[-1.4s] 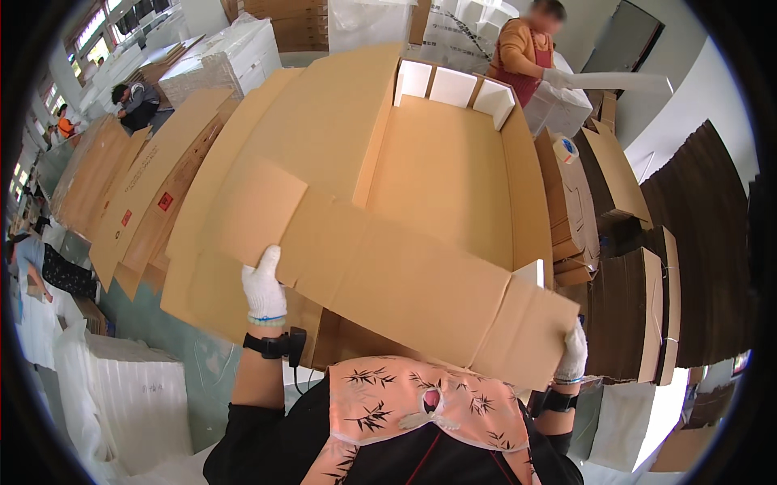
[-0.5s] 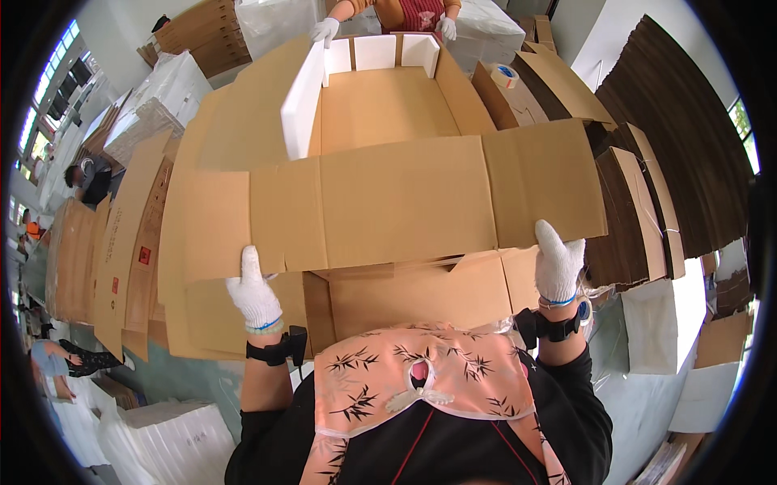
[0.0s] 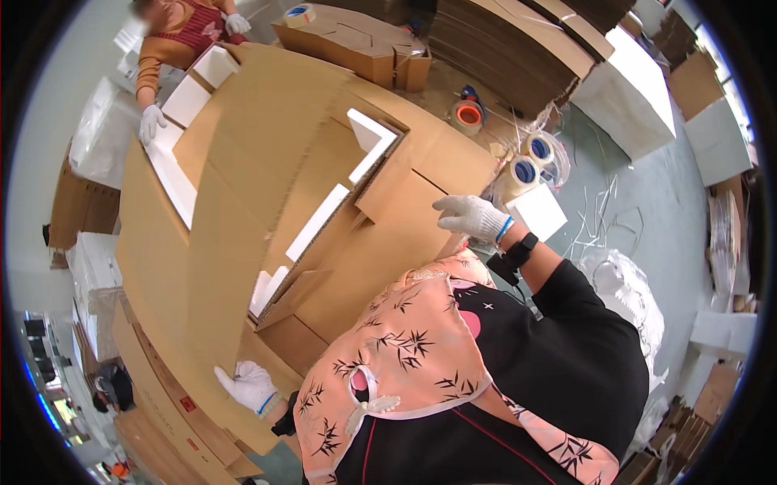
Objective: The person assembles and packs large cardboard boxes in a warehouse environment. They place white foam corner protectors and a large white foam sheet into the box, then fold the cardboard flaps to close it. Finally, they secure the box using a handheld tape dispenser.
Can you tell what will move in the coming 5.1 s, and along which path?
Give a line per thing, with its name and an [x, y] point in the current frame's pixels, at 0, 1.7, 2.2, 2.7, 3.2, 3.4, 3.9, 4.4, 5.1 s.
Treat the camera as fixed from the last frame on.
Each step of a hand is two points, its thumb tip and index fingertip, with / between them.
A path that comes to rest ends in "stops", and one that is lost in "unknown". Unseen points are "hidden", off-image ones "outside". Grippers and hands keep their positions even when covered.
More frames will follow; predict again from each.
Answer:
long creased cardboard insert: [249, 194] [330, 100] [316, 108] [303, 125] [297, 126] [301, 121] [292, 129] [306, 122] [312, 130]
thin metal knife: hidden [522, 106] [498, 90] [479, 101] [460, 113] [458, 109] [453, 99] [565, 39] [565, 38]
orange and blue tape dispenser: [467, 112] [467, 112] [467, 112] [465, 119] [501, 114] stops
left hand: [219, 368]/[221, 353] [261, 262]/[263, 256] [246, 264]/[247, 257] [243, 275]/[243, 268] [231, 276]/[237, 268] [234, 271]/[242, 267] [239, 277]/[245, 271] [237, 261]/[241, 256] [237, 271]/[247, 267]
right hand: [444, 223]/[441, 206] [531, 127]/[529, 121] [505, 101]/[505, 99] [471, 124]/[480, 123] [500, 112]/[502, 97] [466, 120]/[462, 114] [458, 98]/[458, 97] [583, 44]/[582, 42] [576, 44]/[577, 46]

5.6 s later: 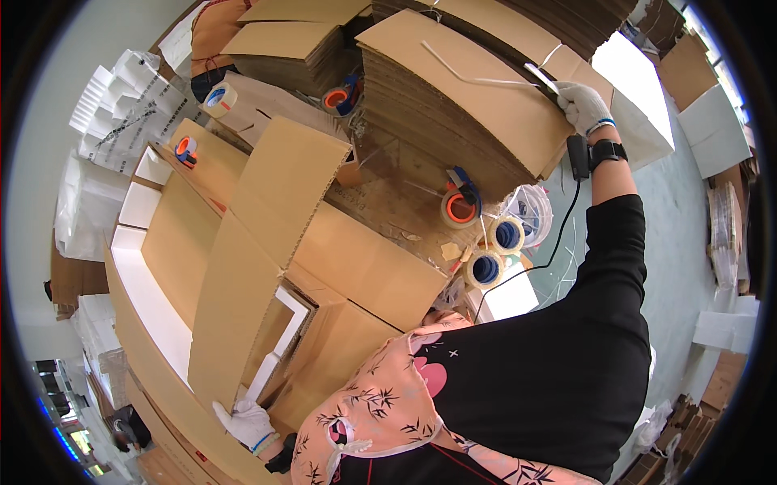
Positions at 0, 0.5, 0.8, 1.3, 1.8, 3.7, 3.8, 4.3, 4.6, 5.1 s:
long creased cardboard insert: [249, 249] [250, 249] [254, 250] [227, 272] [234, 269] [243, 270] stops
thin metal knife: [541, 78] [591, 50] outside [444, 19] [445, 21] [441, 30] stops
left hand: [213, 402]/[220, 395] [212, 400]/[220, 393] [217, 400]/[225, 391] [221, 430]/[223, 420] [215, 423]/[221, 415] [217, 426]/[218, 411] [216, 424]/[220, 412] [218, 421]/[220, 407] stops
right hand: [562, 96]/[547, 86] [605, 87]/[590, 76] [403, 24]/[396, 30] [459, 24]/[464, 23] [458, 25]/[460, 26] [451, 35]/[452, 40] [457, 26]/[460, 30] [460, 28]/[463, 31] [455, 24]/[462, 29] [452, 31]/[456, 35]

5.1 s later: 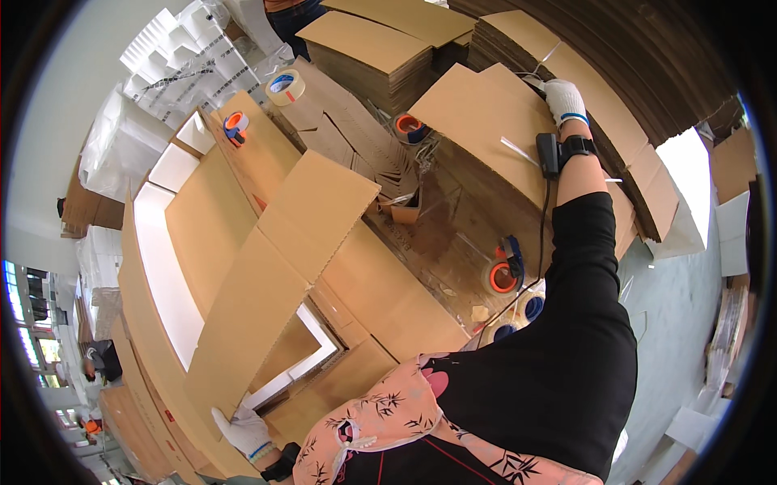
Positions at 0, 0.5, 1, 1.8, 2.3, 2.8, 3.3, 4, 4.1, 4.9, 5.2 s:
long creased cardboard insert: [270, 272] [268, 273] [269, 273] [267, 265] [263, 269] [235, 268] [211, 304] [200, 317] [201, 320] [214, 376] [207, 369]
thin metal knife: [535, 82] hidden hidden [536, 78] [536, 69] [463, 211] [475, 212] [459, 244] [473, 250] [473, 250] hidden
left hand: [210, 408]/[216, 398] [212, 409]/[218, 400] [213, 411]/[218, 397] [207, 401]/[215, 395] [207, 405]/[213, 397] [196, 411]/[201, 404] [204, 441]/[205, 432] [192, 442]/[194, 434] [192, 444]/[194, 437] [211, 457]/[207, 447] [211, 456]/[210, 451]
right hand: [545, 86]/[546, 91] [556, 83]/[556, 82] [550, 81]/[548, 83] [544, 89]/[545, 89] [547, 73]/[544, 77] [483, 204]/[483, 202] [480, 222]/[480, 231] [462, 272]/[469, 264] [491, 268]/[498, 262] [517, 231]/[522, 229] [478, 228]/[486, 208]

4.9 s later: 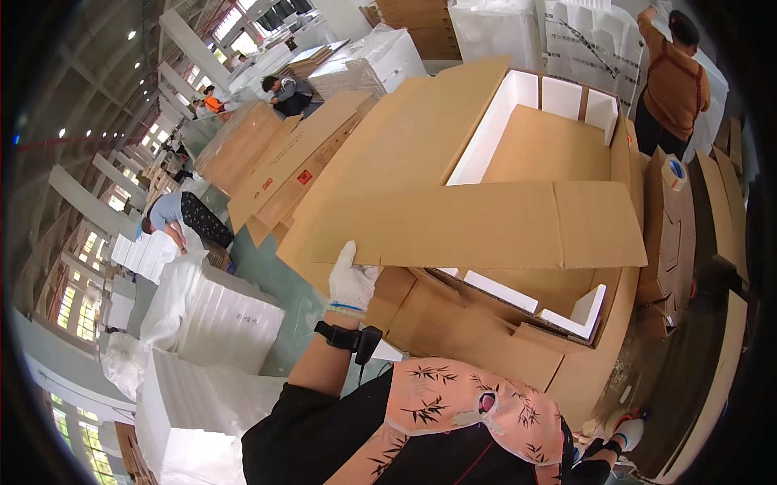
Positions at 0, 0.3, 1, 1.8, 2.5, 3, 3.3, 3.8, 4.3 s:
long creased cardboard insert: [467, 226] [466, 214] [496, 220] [509, 228] [501, 273] [502, 285] [501, 279] stops
left hand: [349, 243]/[357, 235] [344, 242]/[349, 238] [375, 212]/[385, 207] [404, 200]/[408, 189] [440, 226]/[437, 225] [445, 277]/[447, 246] [446, 265]/[442, 235] [437, 259]/[428, 238] [438, 257]/[431, 237]
right hand: [635, 419]/[636, 422] [641, 387]/[654, 384] [613, 280]/[614, 264] [625, 305]/[636, 292] [592, 314]/[600, 310] [578, 321]/[584, 327] [573, 312]/[576, 310] [577, 295]/[591, 282] [558, 307]/[564, 295]

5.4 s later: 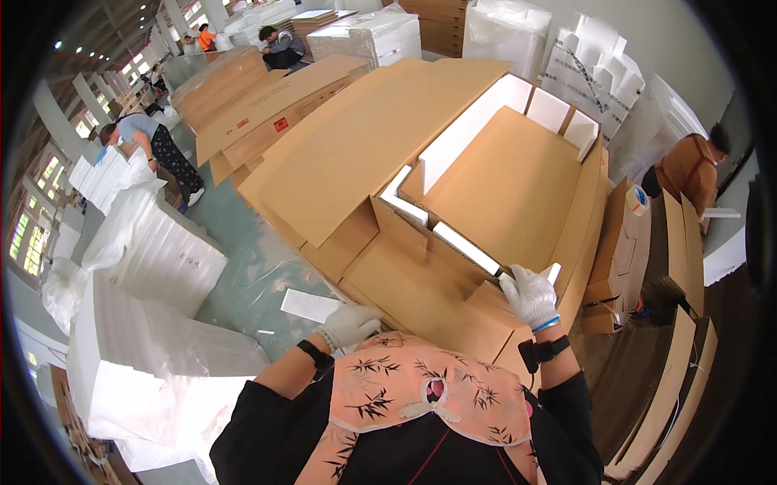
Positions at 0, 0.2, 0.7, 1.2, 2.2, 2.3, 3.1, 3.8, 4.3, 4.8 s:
left hand: [376, 326]/[375, 322] [323, 371]/[316, 371] [360, 357]/[357, 357] [357, 342]/[353, 340] outside outside [295, 383]/[289, 378] [119, 355]/[108, 349] [102, 351]/[92, 358] [85, 386]/[88, 385]
right hand: [505, 279]/[517, 275] [505, 279]/[515, 275] [506, 277]/[515, 274] [503, 278]/[513, 273] [509, 277]/[518, 273] [508, 276]/[517, 273] [513, 273]/[520, 267] [527, 270]/[539, 261] [532, 266]/[538, 264] [517, 266]/[528, 259]

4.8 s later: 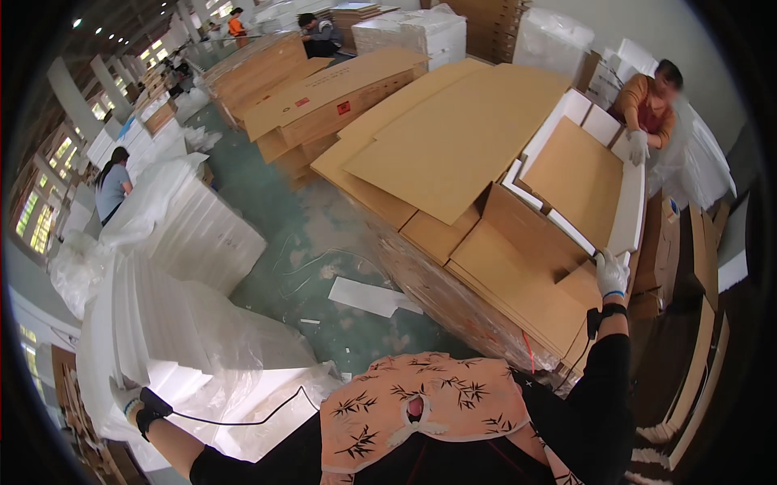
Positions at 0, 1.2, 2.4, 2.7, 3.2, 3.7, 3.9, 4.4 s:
large white foam sheet: [100, 339] [608, 170] [718, 238] [709, 228] [685, 234] [584, 199] [579, 194] [572, 206]
left hand: [113, 378]/[116, 376] [614, 208]/[610, 197] [538, 232]/[541, 213] [526, 242]/[545, 215] [520, 243]/[541, 216] [521, 236]/[540, 213] [521, 207]/[535, 191] [376, 188]/[378, 186]
right hand: [599, 254]/[605, 250] [670, 254]/[650, 227] [677, 364]/[686, 360] [689, 352]/[692, 346] [665, 296]/[671, 290] [590, 243]/[586, 222] [575, 251]/[552, 222] [599, 294]/[595, 296]

